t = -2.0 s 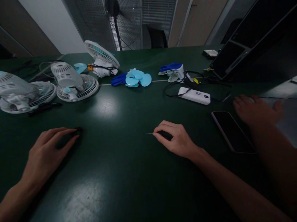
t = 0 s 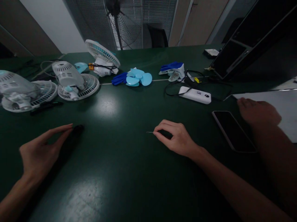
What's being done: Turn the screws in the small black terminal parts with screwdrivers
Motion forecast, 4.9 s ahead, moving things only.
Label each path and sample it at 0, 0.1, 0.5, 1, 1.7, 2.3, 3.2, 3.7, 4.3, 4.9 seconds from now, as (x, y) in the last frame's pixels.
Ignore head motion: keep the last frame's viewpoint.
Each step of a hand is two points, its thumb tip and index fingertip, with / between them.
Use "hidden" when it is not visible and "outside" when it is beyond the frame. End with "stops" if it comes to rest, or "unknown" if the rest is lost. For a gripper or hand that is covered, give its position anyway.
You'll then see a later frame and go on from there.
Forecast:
small black-handled screwdriver: (162, 133) (163, 133) (162, 133) (162, 134) (162, 134) (162, 134) (161, 134) (160, 135) (157, 137) (155, 133)
small black terminal housing: (79, 128) (79, 128) (79, 128) (79, 128) (79, 128) (79, 128) (81, 122) (123, 133) (134, 135) (137, 136)
tiny green circuit board insert: hidden hidden hidden (75, 125) (76, 123) (79, 123) (79, 122) (122, 133) (138, 135) (140, 134)
right hand: (156, 134)/(154, 133) (156, 134)/(154, 133) (156, 135)/(154, 133) (156, 135)/(153, 133) (156, 135)/(153, 134) (156, 135)/(153, 133) (156, 134)/(154, 133) (155, 136)/(152, 134) (152, 137)/(150, 136) (149, 134)/(146, 134)

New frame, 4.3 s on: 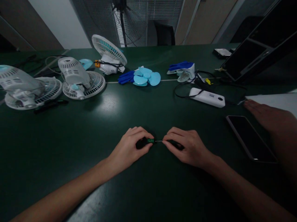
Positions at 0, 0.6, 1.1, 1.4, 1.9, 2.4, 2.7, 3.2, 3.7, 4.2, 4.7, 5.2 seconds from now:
small black-handled screwdriver: (171, 143) (172, 140) (176, 137) (175, 139) (175, 140) stops
small black terminal housing: (148, 142) (151, 143) (140, 148) (102, 124) (100, 122) (97, 119) (97, 119) (98, 122) (94, 122) stops
tiny green circuit board insert: (150, 141) (153, 140) hidden hidden hidden (94, 125) (90, 118) (98, 120) (90, 115) (91, 118) stops
left hand: (152, 145)/(155, 140) (152, 146)/(155, 142) (133, 150)/(142, 147) (97, 129)/(101, 121) (92, 131)/(95, 119) (90, 129)/(92, 124) (88, 122)/(84, 118) (96, 126)/(97, 121) (88, 121)/(86, 114) (89, 125)/(89, 119) (91, 123)/(90, 117) (90, 122)/(89, 117)
right hand: (166, 143)/(163, 142) (165, 141)/(162, 140) (169, 138)/(166, 137) (168, 140)/(165, 138) (168, 141)/(165, 139) stops

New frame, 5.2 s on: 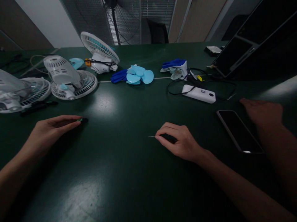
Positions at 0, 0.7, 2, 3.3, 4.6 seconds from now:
small black-handled screwdriver: (165, 138) (164, 138) (159, 145) (169, 130) (169, 131)
small black terminal housing: (85, 121) (124, 134) (138, 143) (89, 123) (88, 123)
tiny green circuit board insert: (81, 120) (121, 133) (141, 142) hidden (83, 123)
left hand: (80, 123)/(79, 117) (122, 137)/(124, 132) (143, 146)/(146, 141) (86, 129)/(89, 121) (81, 129)/(81, 122)
right hand: (159, 139)/(156, 137) (159, 140)/(155, 138) (154, 145)/(151, 143) (164, 131)/(161, 130) (162, 132)/(160, 131)

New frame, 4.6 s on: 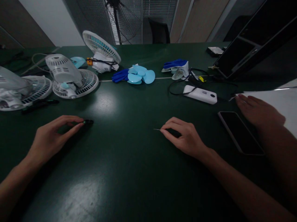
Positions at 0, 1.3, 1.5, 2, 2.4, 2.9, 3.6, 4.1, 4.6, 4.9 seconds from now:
small black-handled screwdriver: (170, 131) (169, 131) (169, 131) (170, 131) (170, 131) (170, 132) (168, 137) (171, 142) (169, 141) (171, 136)
small black terminal housing: (89, 122) (88, 121) (89, 121) (89, 121) (89, 121) (89, 122) (141, 145) (147, 146) (149, 145) (149, 146)
tiny green circuit board insert: (84, 122) hidden hidden hidden hidden hidden (141, 144) (150, 146) (152, 142) (160, 139)
left hand: (82, 128)/(82, 121) (85, 122)/(83, 120) (85, 124)/(84, 121) (87, 129)/(88, 123) (86, 123)/(83, 120) (87, 123)/(87, 120) (143, 147)/(148, 140) (150, 150)/(155, 142) stops
right hand: (164, 132)/(161, 131) (164, 132)/(161, 131) (164, 132)/(161, 131) (164, 132)/(161, 131) (164, 132)/(161, 131) (164, 132)/(161, 131) (162, 138)/(160, 137) (164, 144)/(164, 143) (161, 142)/(160, 141) (164, 136)/(163, 136)

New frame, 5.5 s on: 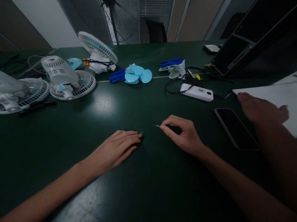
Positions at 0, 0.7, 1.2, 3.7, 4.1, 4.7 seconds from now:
small black terminal housing: (138, 141) (79, 125) stops
tiny green circuit board insert: (141, 133) (82, 120) hidden hidden hidden (74, 125)
left hand: (132, 149)/(142, 142) (74, 130)/(79, 122) (69, 131)/(77, 122) unknown

